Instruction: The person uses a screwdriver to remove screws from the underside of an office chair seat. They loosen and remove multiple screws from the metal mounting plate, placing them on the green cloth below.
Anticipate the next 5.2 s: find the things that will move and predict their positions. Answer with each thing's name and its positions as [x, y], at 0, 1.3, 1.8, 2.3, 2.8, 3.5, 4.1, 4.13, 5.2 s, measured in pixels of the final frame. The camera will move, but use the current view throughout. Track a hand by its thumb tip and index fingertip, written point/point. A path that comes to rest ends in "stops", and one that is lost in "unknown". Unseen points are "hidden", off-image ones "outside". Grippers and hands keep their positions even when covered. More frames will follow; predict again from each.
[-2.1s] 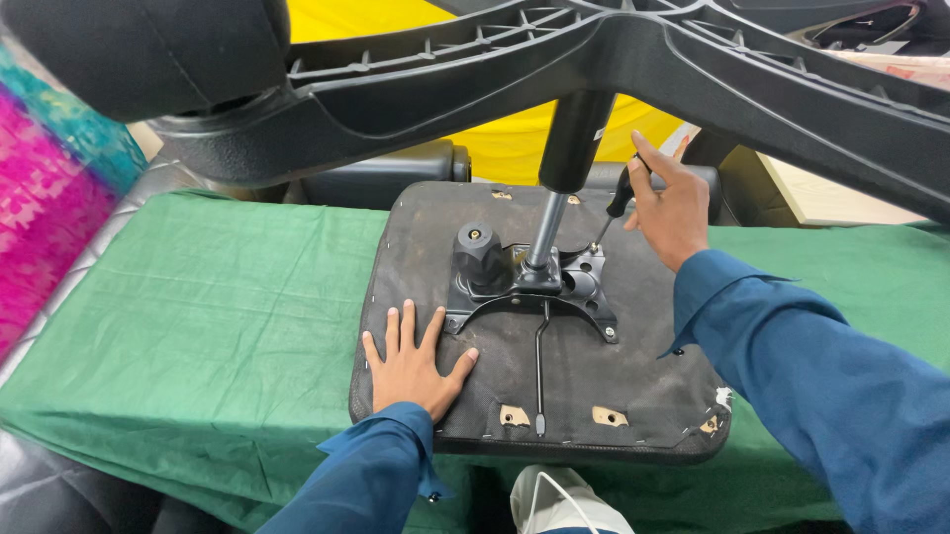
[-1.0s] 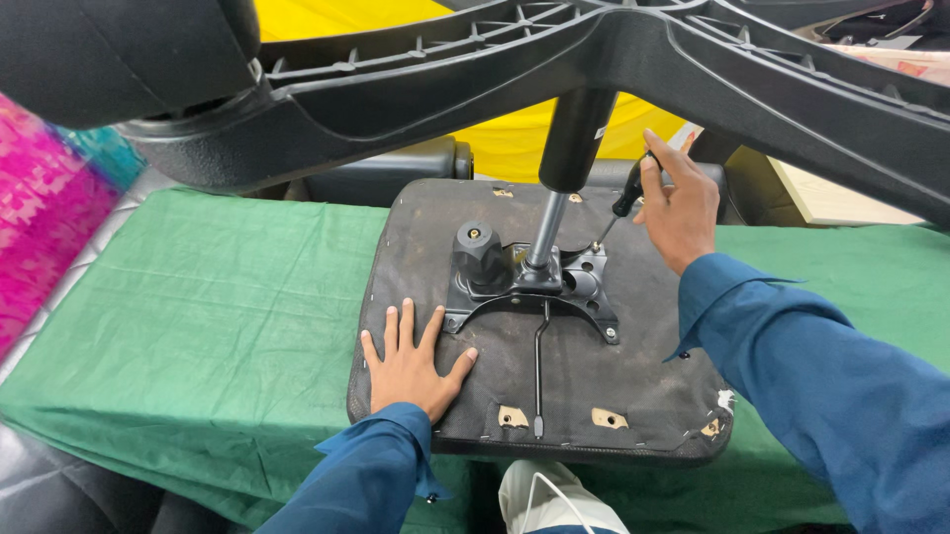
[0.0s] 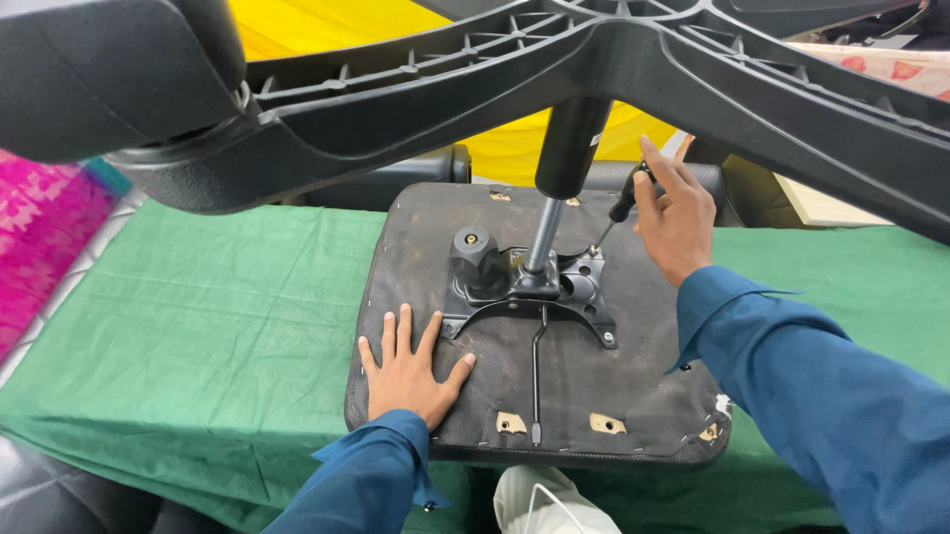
right hand: [637, 180]/[642, 147] [644, 174]/[642, 147] [638, 175]/[635, 143] [643, 179]/[640, 148] [638, 182]/[642, 148] [618, 178]/[625, 151] [627, 171]/[629, 146] [629, 172]/[629, 145] [640, 177]/[643, 145]

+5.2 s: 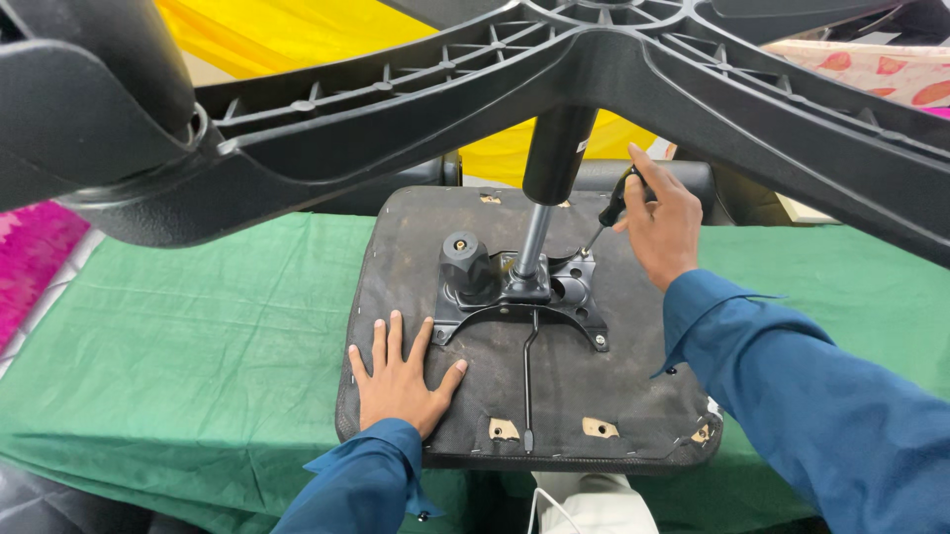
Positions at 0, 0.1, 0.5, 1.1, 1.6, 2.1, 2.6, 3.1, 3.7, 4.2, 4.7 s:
right hand: [627, 180]/[629, 148] [624, 184]/[628, 155] [626, 182]/[629, 150] [623, 174]/[627, 151] [611, 175]/[618, 151] [606, 171]/[613, 145] [622, 170]/[621, 142] [627, 178]/[631, 143] [621, 175]/[627, 151] [619, 174]/[630, 145] [603, 173]/[609, 149]

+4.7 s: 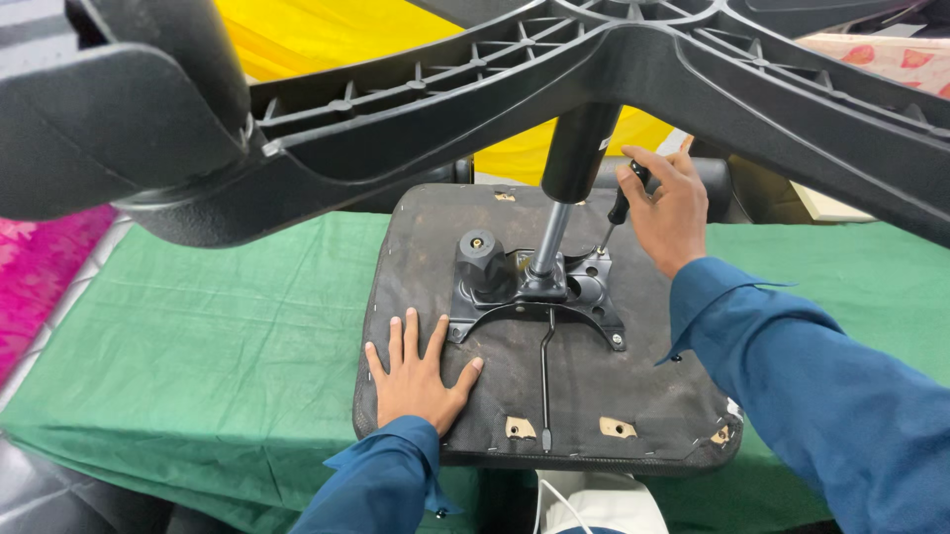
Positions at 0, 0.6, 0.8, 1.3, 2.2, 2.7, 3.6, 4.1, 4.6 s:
right hand: [622, 172]/[628, 147] [623, 168]/[628, 144] [634, 175]/[636, 143] [638, 173]/[642, 145] [642, 172]/[655, 147] [639, 170]/[655, 145] [639, 175]/[652, 143] [640, 173]/[651, 142] [634, 182]/[648, 147]

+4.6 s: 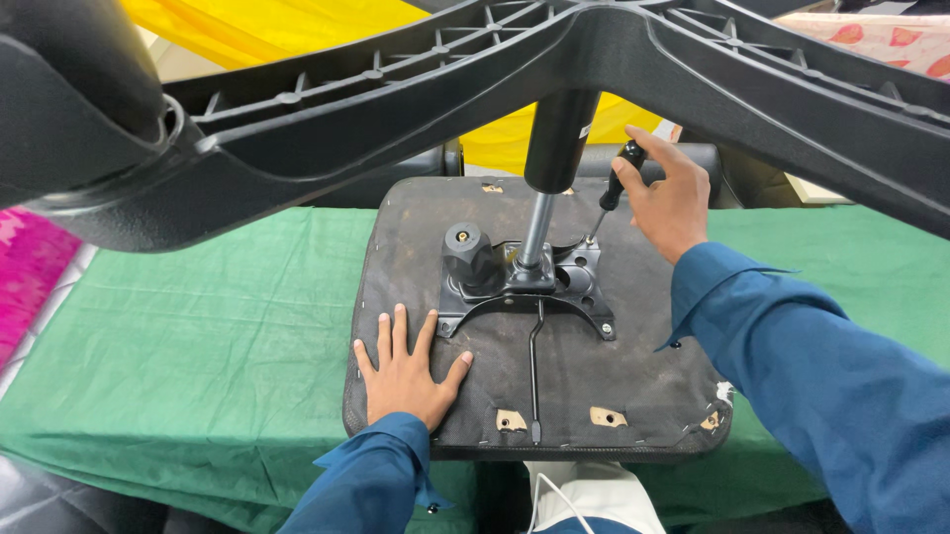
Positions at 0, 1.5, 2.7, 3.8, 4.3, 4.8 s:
black-handled screwdriver: [610, 197] [614, 197] [613, 198] [603, 204] [627, 209] [698, 223]
right hand: [618, 170]/[631, 135] [623, 155]/[631, 130] [629, 169]/[633, 131] [609, 183]/[618, 145] [644, 175]/[660, 148] [779, 205]/[765, 228]

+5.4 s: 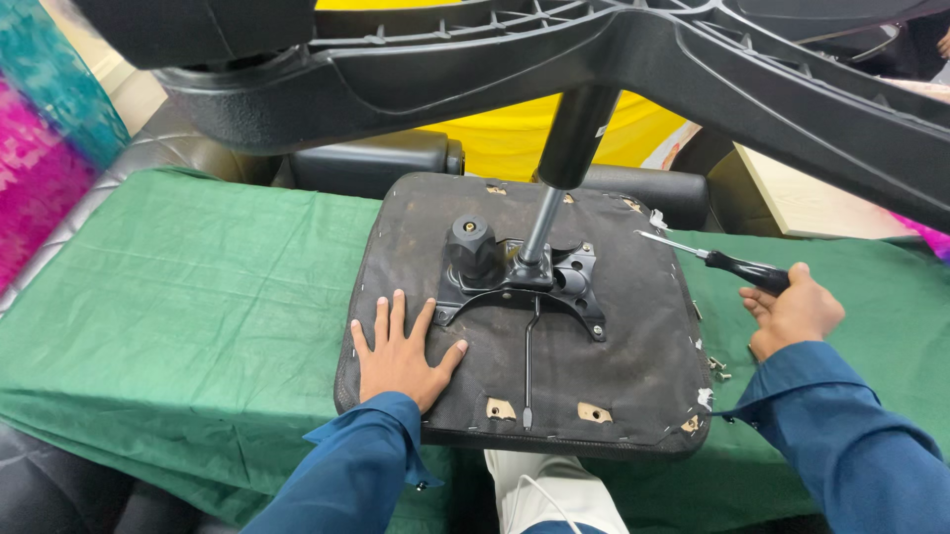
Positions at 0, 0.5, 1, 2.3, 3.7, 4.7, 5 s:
black-handled screwdriver: [718, 260] [743, 300] [750, 318] [720, 321] [776, 330] stops
right hand: [804, 265]/[785, 276] [792, 318]/[778, 322] [787, 339]/[775, 342] [743, 317]/[743, 317] [590, 371]/[594, 331] [701, 348]/[701, 323] [702, 332]/[687, 296]

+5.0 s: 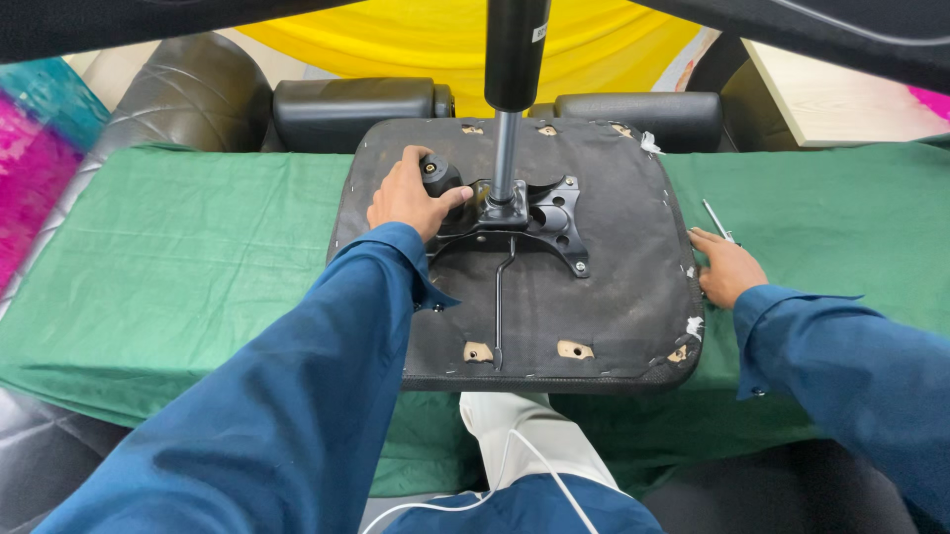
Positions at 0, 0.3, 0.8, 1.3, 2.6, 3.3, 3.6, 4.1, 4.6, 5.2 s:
small metal screw: hidden hidden hidden [713, 224] [679, 340] [677, 347] [670, 341] [667, 345] [666, 346] [680, 343]
right hand: [703, 267]/[686, 231] [699, 267]/[689, 244] [701, 261]/[694, 243] [717, 222]/[718, 214] [681, 347]/[684, 331] [668, 350]/[686, 338] [670, 347]/[674, 332] [663, 349]/[676, 337] [659, 350]/[681, 339] [678, 352]/[687, 336]

